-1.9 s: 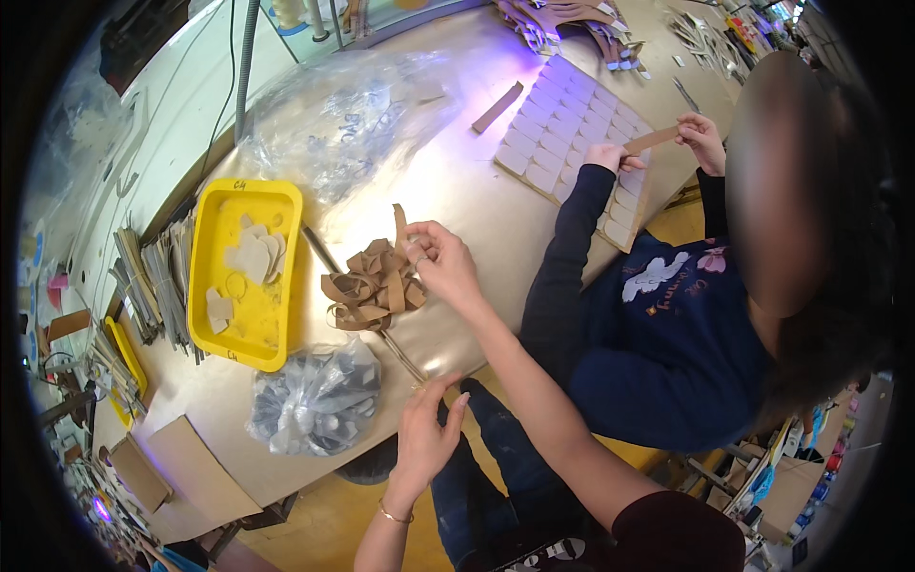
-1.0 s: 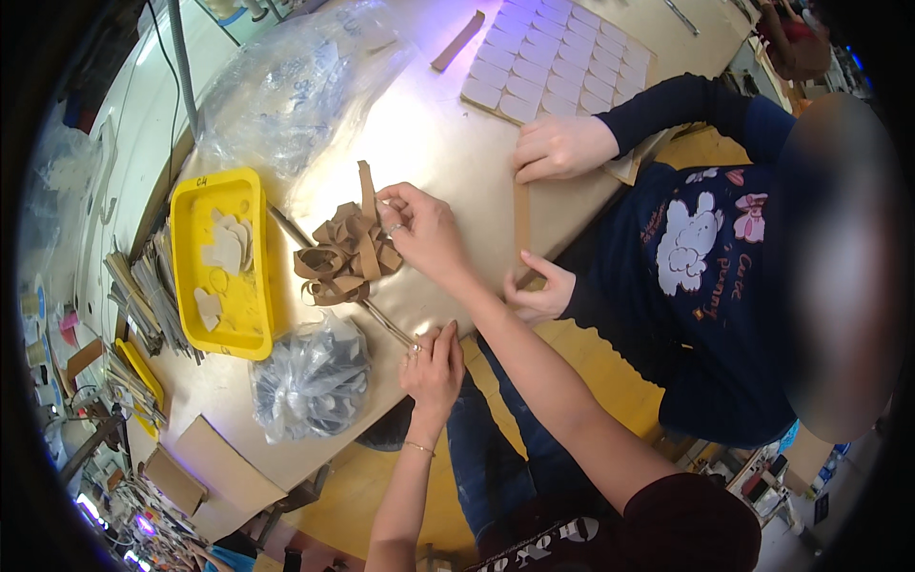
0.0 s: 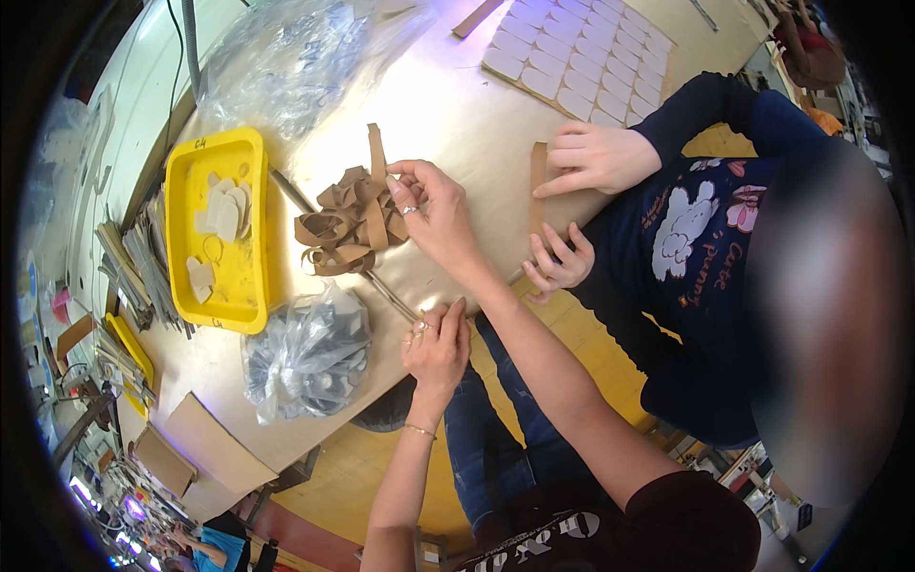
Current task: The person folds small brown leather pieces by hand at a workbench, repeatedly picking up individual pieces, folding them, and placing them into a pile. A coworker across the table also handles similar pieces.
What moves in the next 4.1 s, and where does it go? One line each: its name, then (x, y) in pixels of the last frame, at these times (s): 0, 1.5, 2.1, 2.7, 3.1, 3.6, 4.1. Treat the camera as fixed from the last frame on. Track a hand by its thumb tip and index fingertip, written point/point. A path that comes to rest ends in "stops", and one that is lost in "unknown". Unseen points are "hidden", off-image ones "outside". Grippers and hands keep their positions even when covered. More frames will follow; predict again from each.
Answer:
bunch of brown leather strips: (352, 222) (352, 222) (348, 213) (366, 217) (374, 222) (360, 224) (351, 219)
left hand: (456, 312)/(458, 302) (461, 317)/(462, 302) (469, 329)/(460, 314) (406, 258)/(355, 230) (362, 246)/(350, 229) (298, 225)/(285, 214) (388, 259)/(381, 228)
right hand: (394, 183)/(394, 172) (611, 181)/(646, 155) (354, 249)/(351, 233) (420, 203)/(414, 218) (409, 255)/(409, 257) (430, 260)/(436, 241) (418, 240)/(423, 220)

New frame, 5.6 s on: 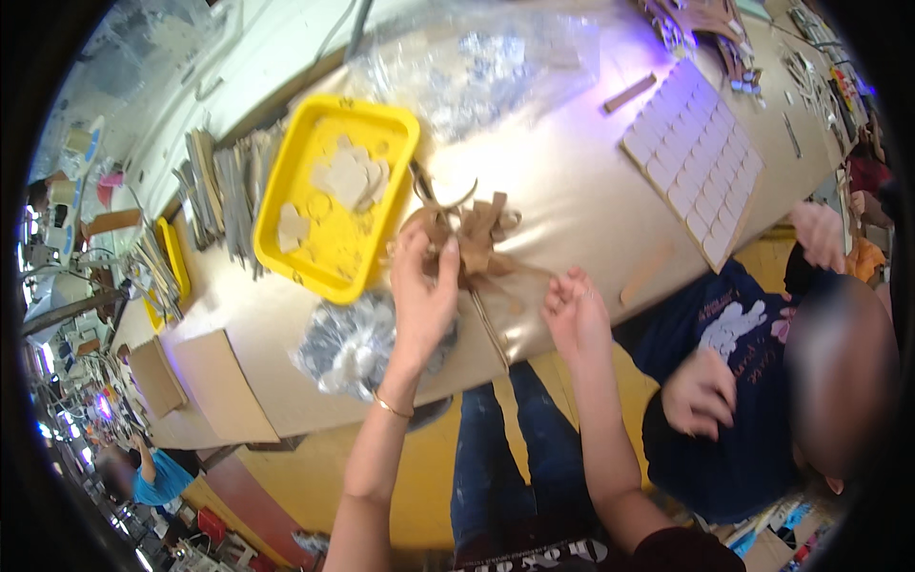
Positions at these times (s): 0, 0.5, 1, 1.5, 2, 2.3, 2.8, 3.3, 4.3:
bunch of brown leather strips: (466, 239) (477, 238) (480, 242) (463, 227) (434, 254) (438, 262) (442, 254) (471, 253) (427, 224)
left hand: (457, 246)/(445, 233) (529, 260)/(454, 205) (503, 270)/(458, 202) (475, 230)/(464, 198) (421, 231)/(430, 218) (428, 245)/(434, 226) (449, 248)/(451, 222) (481, 247)/(482, 232) (438, 249)/(396, 203)
right hand: (564, 276)/(566, 273) (651, 312)/(676, 290) (543, 320)/(558, 308) (547, 287)/(558, 275) (519, 304)/(520, 292) (492, 363)/(491, 352) (512, 277)/(527, 247) (506, 246)/(523, 222) (588, 230)/(571, 232)

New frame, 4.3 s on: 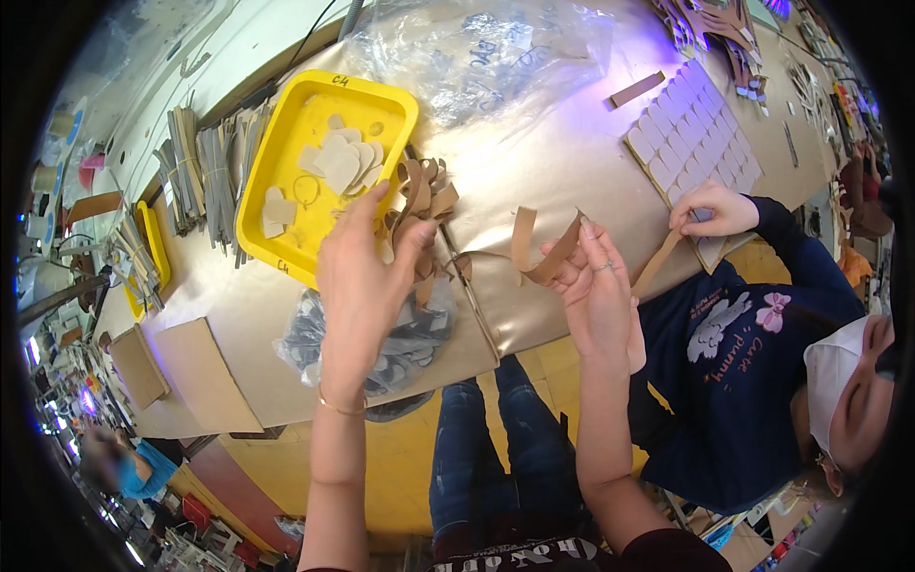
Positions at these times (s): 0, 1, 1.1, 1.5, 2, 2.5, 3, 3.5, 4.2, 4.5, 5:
bunch of brown leather strips: (422, 212) (440, 218) stops
brown leather strip: (548, 266) (597, 228) (591, 223) (572, 231) (578, 222) (637, 57) stops
brown leather strip: hidden hidden hidden (487, 234) (487, 234) (487, 234) (531, 261) (582, 303) (527, 275) (500, 248) (610, 254)
left hand: (435, 239)/(391, 189) (556, 262)/(552, 259) (553, 262)/(550, 260) (527, 276)/(534, 255) (518, 292)/(529, 261) (524, 303)/(528, 270) (511, 283)/(505, 242) (571, 332)/(563, 263) (456, 295)/(444, 257) (407, 262)/(388, 221) (568, 268)/(556, 251)
right hand: (591, 227)/(573, 227) (637, 175)/(642, 165) (626, 173)/(631, 161) (623, 166)/(617, 151) (607, 182)/(604, 154) (536, 221)/(546, 210) (554, 256)/(558, 257) (656, 253)/(641, 263) (599, 251)/(600, 250) (589, 218)/(584, 218) (645, 229)/(650, 234)

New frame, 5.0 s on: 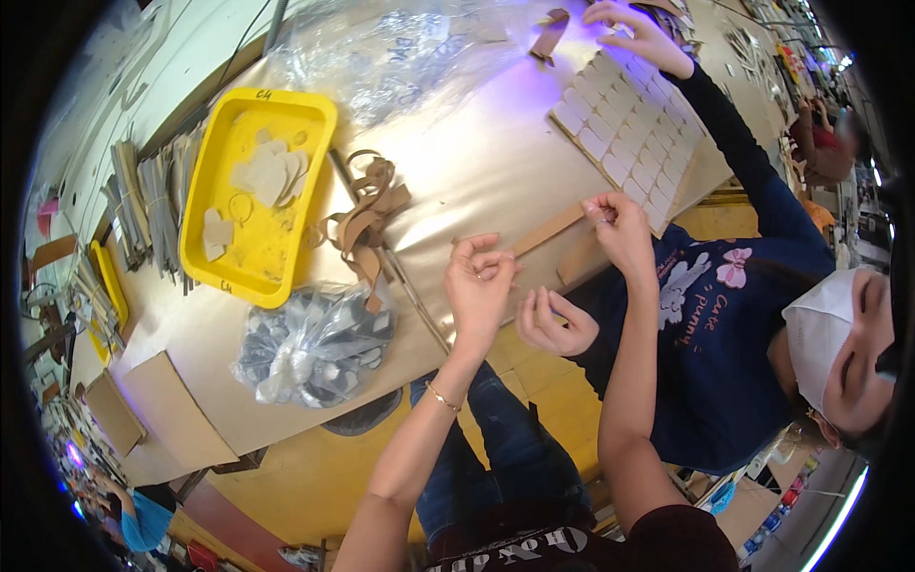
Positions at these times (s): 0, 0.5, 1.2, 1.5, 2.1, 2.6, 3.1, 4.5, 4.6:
brown leather strip: (548, 230) (527, 214) (585, 247) stops
left hand: (508, 251)/(494, 236) (492, 240)/(481, 231) (467, 326)/(468, 312) (443, 373)/(440, 366) (450, 361)/(448, 356) (452, 365)/(450, 363) stops
right hand: (585, 202)/(592, 207) (559, 192)/(569, 190) (542, 265)/(535, 243) (415, 282)/(409, 256) (408, 275)/(412, 259) (404, 275)/(409, 262) (424, 302)/(428, 291) (650, 247)/(645, 225) (646, 249)/(641, 230)

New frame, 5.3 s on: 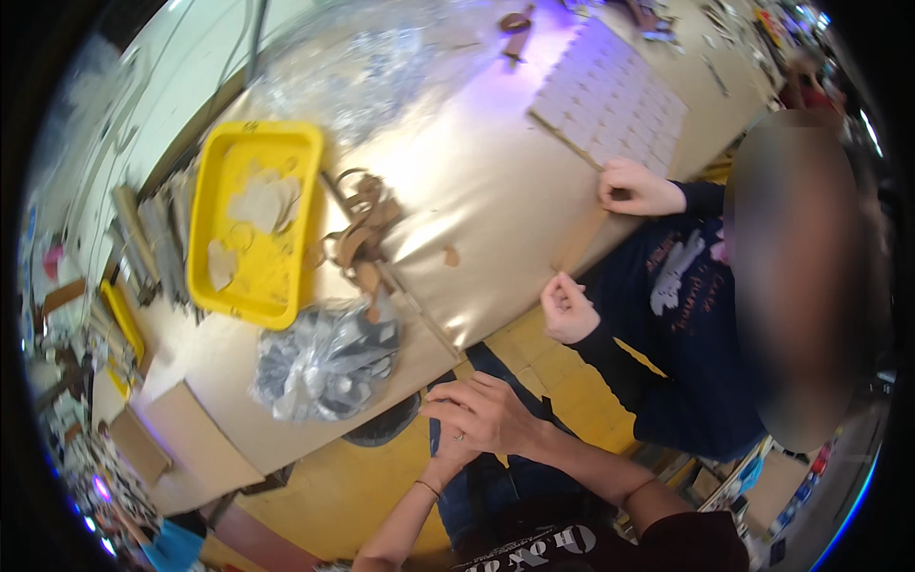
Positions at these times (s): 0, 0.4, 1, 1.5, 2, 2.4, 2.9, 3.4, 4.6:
bunch of brown leather strips: (363, 233) (363, 233) (379, 232) (345, 208) (340, 219) stops
brown leather strip: hidden hidden hidden (392, 277) (456, 317) (433, 325) (414, 311) (411, 285) (496, 263)
left hand: (483, 414)/(477, 405) (493, 440)/(480, 441) (374, 248)/(355, 228) (316, 214)/(309, 214) (456, 326)/(440, 250) (444, 354)/(435, 329) (407, 339)/(405, 317) (359, 318)/(367, 293) (459, 295)/(468, 300)
right hand: (447, 414)/(432, 401) (399, 255)/(387, 227) (421, 267)/(415, 253) (455, 287)/(450, 277) (485, 296)/(484, 294) (485, 301)/(482, 301) (495, 290)/(478, 264) (467, 291)/(467, 264) (538, 216)/(538, 216)

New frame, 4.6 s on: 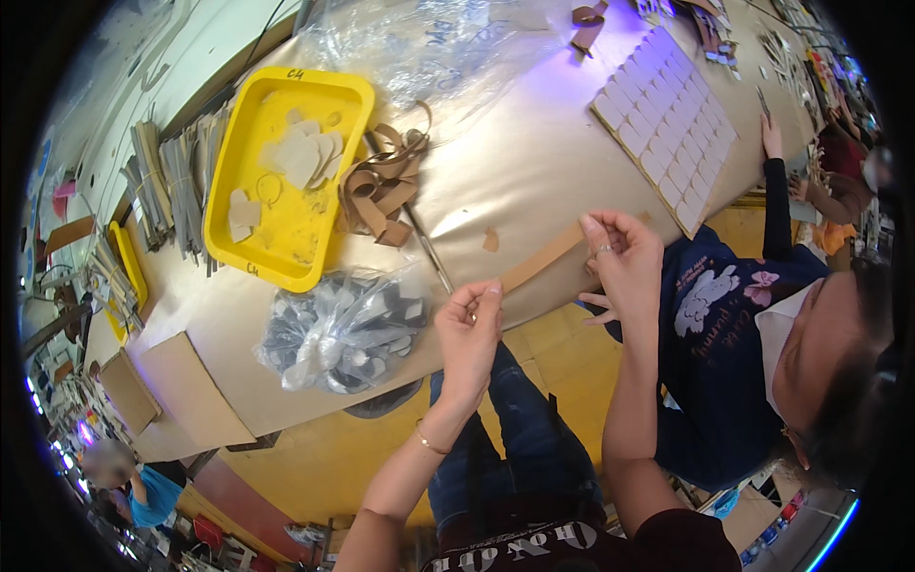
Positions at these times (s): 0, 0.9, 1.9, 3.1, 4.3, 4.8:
brown leather strip: (542, 257) (573, 203) (726, 63) stops
brown leather strip: hidden hidden hidden (508, 247) (429, 219) (313, 200)
left hand: (494, 283)/(502, 290) (533, 224)/(525, 228) (511, 311)/(513, 293) (392, 201)/(382, 191) (441, 238)/(435, 223) (266, 186)/(289, 164)
right hand: (587, 217)/(586, 216) (595, 176)/(605, 176) (529, 233)/(537, 211) (543, 210)/(511, 207) (443, 260)/(451, 246) (433, 268)/(447, 257)

